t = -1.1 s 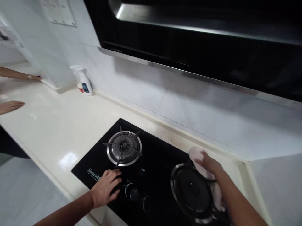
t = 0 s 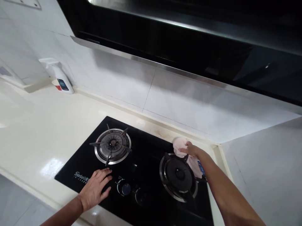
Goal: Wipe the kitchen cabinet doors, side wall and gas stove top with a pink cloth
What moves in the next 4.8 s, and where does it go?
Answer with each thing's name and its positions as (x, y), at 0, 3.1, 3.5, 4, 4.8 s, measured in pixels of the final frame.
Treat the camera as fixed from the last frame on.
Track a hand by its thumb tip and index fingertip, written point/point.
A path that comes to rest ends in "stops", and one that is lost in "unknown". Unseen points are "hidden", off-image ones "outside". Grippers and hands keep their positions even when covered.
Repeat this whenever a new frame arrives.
pink cloth: hidden hidden (200, 167) (187, 151) (161, 142)

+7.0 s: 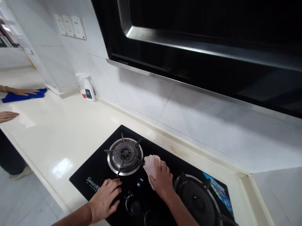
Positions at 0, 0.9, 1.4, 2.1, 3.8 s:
pink cloth: (152, 167) (154, 162) (150, 163) (155, 161) hidden
left hand: (116, 200)/(123, 193) (117, 202)/(123, 194) (117, 199)/(122, 193) (118, 196)/(122, 191) (120, 194)/(123, 187)
right hand: (152, 175)/(153, 158) (151, 178)/(145, 167) (149, 173)/(148, 160) (161, 170)/(154, 160) unknown

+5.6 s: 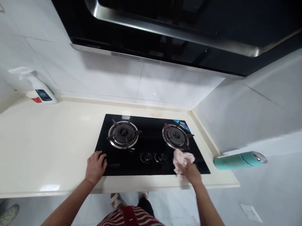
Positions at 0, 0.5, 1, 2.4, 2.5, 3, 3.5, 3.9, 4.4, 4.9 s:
pink cloth: (182, 161) (164, 150) (148, 133) (153, 143) (148, 144) (137, 152) (136, 180) (158, 139) (150, 141) (156, 144)
right hand: (181, 164)/(184, 161) (163, 151)/(163, 147) (146, 136)/(147, 128) (152, 146)/(154, 139) (149, 150)/(150, 142) (142, 163)/(137, 153) (139, 195)/(135, 182) (158, 139)/(159, 130) (151, 147)/(152, 141) (156, 152)/(158, 147)

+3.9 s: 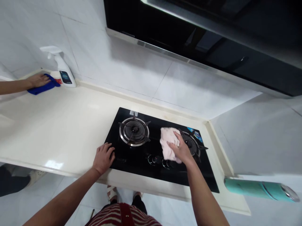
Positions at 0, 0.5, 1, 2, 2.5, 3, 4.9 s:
pink cloth: (169, 143) (159, 142) (165, 147) (160, 126) (158, 134) (158, 144) (181, 194)
right hand: (169, 143)/(172, 133) (159, 148)/(161, 143) (164, 155)/(166, 150) (156, 127)/(160, 123) (155, 134)/(159, 130) (156, 148)/(158, 142) (181, 192)/(177, 181)

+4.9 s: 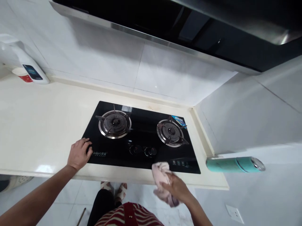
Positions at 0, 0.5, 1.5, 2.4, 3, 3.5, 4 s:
pink cloth: (163, 181) (181, 147) (146, 141) (183, 209) (183, 155) (127, 187) (205, 175)
right hand: (162, 179)/(160, 169) (187, 150)/(184, 142) (144, 156)/(142, 148) (206, 207)/(205, 195) (176, 155)/(183, 152) (139, 197)/(132, 185) (200, 175)/(207, 172)

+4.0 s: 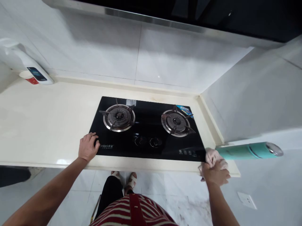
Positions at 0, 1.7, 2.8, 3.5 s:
pink cloth: (213, 162) (144, 125) (125, 140) (104, 156)
left hand: (98, 140)/(98, 138) (74, 146)/(78, 142) stops
right hand: (207, 162)/(216, 159) (141, 120)/(146, 114) (123, 135)/(127, 132) (113, 148)/(116, 140)

